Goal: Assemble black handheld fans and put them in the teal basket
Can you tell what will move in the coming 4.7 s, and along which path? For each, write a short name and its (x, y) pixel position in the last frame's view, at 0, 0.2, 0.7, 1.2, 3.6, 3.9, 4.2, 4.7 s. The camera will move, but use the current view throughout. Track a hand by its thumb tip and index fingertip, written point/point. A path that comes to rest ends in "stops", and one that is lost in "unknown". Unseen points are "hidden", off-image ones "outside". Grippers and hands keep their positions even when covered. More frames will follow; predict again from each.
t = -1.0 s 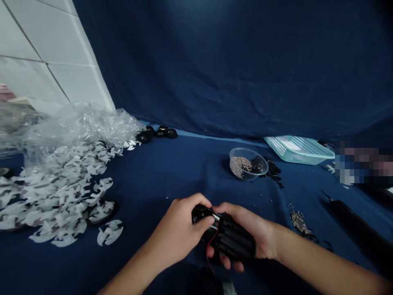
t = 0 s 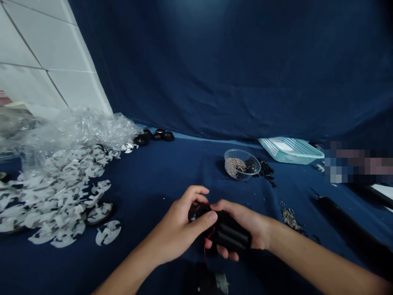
black fan shell with battery compartment: (225, 229) (227, 225) (243, 236) (285, 273) (276, 271) stops
black fan shell with motor: (208, 282) (208, 282) outside outside outside outside outside outside
left hand: (212, 212)/(209, 194) (191, 192)/(190, 189) outside/(215, 253) outside/(237, 267) outside/(248, 270) outside/(247, 272) outside/(243, 271) outside/(239, 255)
right hand: (212, 204)/(205, 236) (221, 199)/(209, 231) (238, 207)/(224, 231) (279, 232)/(254, 255) unknown

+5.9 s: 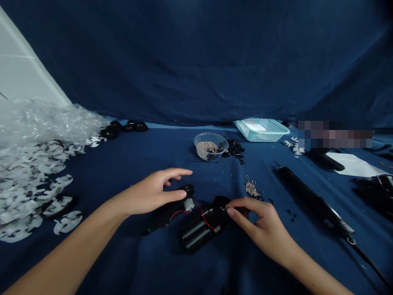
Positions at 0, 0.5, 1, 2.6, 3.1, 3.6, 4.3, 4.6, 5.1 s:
black fan shell with battery compartment: (206, 225) (209, 223) (219, 231) (222, 235) (220, 233) stops
left hand: (187, 190)/(193, 174) (201, 259)/(200, 235) (209, 272)/(216, 231) (222, 277)/(217, 234) (225, 278)/(217, 237) unknown
right hand: (231, 210)/(226, 212) (228, 217)/(217, 209) (241, 233)/(233, 228) (234, 230)/(233, 225) (229, 232)/(218, 221) (233, 227)/(224, 224) (231, 230)/(224, 230) stops

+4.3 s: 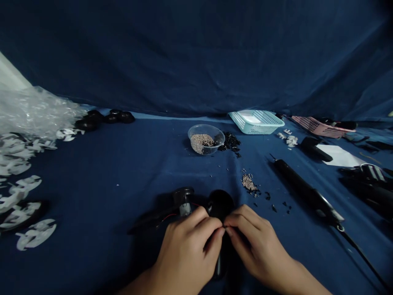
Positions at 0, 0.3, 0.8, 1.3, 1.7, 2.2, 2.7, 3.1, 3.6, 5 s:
left hand: (217, 226)/(225, 234) (216, 235)/(221, 233) (216, 265)/(211, 233) (216, 265)/(212, 244) (217, 267)/(213, 241) (221, 264)/(217, 242) (220, 267)/(216, 241) (217, 267)/(215, 241) (217, 265)/(215, 241) (216, 259)/(215, 245)
right hand: (232, 230)/(224, 232) (231, 228)/(224, 229) (232, 229)/(224, 229) (230, 230)/(221, 233) (230, 234)/(226, 239) (229, 240)/(222, 236) (229, 236)/(226, 240) (233, 232)/(226, 244) (230, 231)/(224, 234) (232, 233)/(227, 237)

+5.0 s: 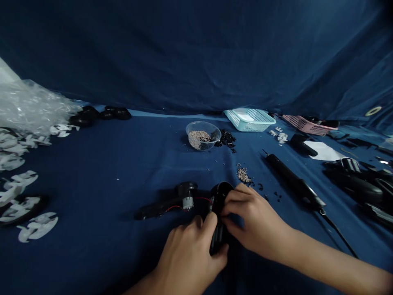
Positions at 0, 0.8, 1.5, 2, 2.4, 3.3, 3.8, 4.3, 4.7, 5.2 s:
black fan shell with battery compartment: (219, 219) (217, 216) (219, 218) (218, 218) (218, 217) (215, 201) (218, 204) (216, 209) (215, 207) (218, 208)
left hand: (214, 243)/(214, 230) (214, 243)/(214, 229) (212, 241)/(212, 229) (211, 240)/(211, 227) (212, 240)/(211, 224) (215, 211)/(217, 209) (208, 203)/(218, 204) (208, 204)/(219, 206) (207, 204)/(215, 203) (210, 206)/(217, 203)
right hand: (228, 218)/(224, 222) (227, 216)/(218, 216) (229, 218)/(222, 218) (225, 218)/(219, 220) (238, 210)/(228, 201) (228, 216)/(228, 184) (226, 216)/(228, 185) (225, 212)/(222, 185) (224, 208)/(219, 185) (225, 206)/(221, 186)

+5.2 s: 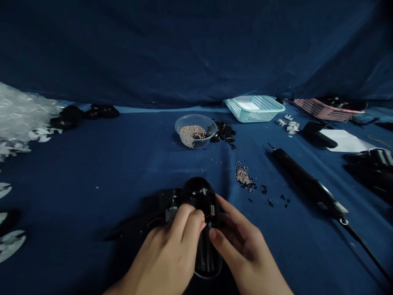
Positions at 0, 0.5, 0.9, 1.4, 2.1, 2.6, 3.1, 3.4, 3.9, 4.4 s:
black fan shell with battery compartment: (205, 227) (204, 221) (200, 219) (206, 225) (211, 230) (210, 230) (208, 232) (203, 234) (201, 230) (199, 227)
left hand: (195, 225)/(205, 220) (190, 228)/(201, 222) (187, 219)/(196, 212) (196, 226)/(204, 223) (193, 230)/(206, 215) (189, 228)/(203, 217) (190, 224)/(200, 226) (188, 220)/(198, 224) (193, 223)/(198, 232) (192, 220)/(195, 232)
right hand: (213, 226)/(212, 195) (210, 222)/(210, 194) (202, 219)/(200, 191) (210, 191)/(198, 190) (210, 194)/(210, 187) (210, 193)/(213, 186) (205, 194)/(202, 186) (207, 195)/(195, 189) (210, 190)/(195, 189) (204, 208)/(198, 190)

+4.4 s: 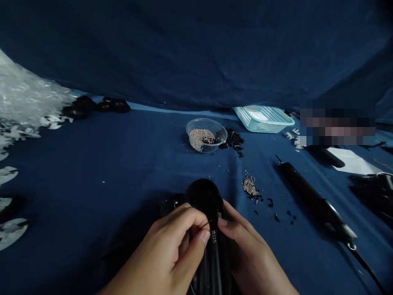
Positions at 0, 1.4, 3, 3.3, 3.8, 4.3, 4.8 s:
black fan shell with battery compartment: (212, 236) (211, 238) (217, 238) (216, 241) (209, 243) (209, 250) (207, 255)
black fan shell with motor: (147, 227) (147, 227) (147, 227) (149, 220) (153, 208) stops
left hand: (205, 228)/(208, 241) (196, 234)/(203, 249) (204, 260)/(216, 249) (188, 238)/(210, 230) (198, 235)/(205, 243) (191, 242)/(201, 260) (193, 248)/(207, 263)
right hand: (218, 216)/(209, 196) (221, 218)/(211, 196) (218, 230)/(209, 204) (224, 226)/(217, 200) (220, 235)/(218, 197) (216, 241)/(213, 200) (213, 246)/(213, 203)

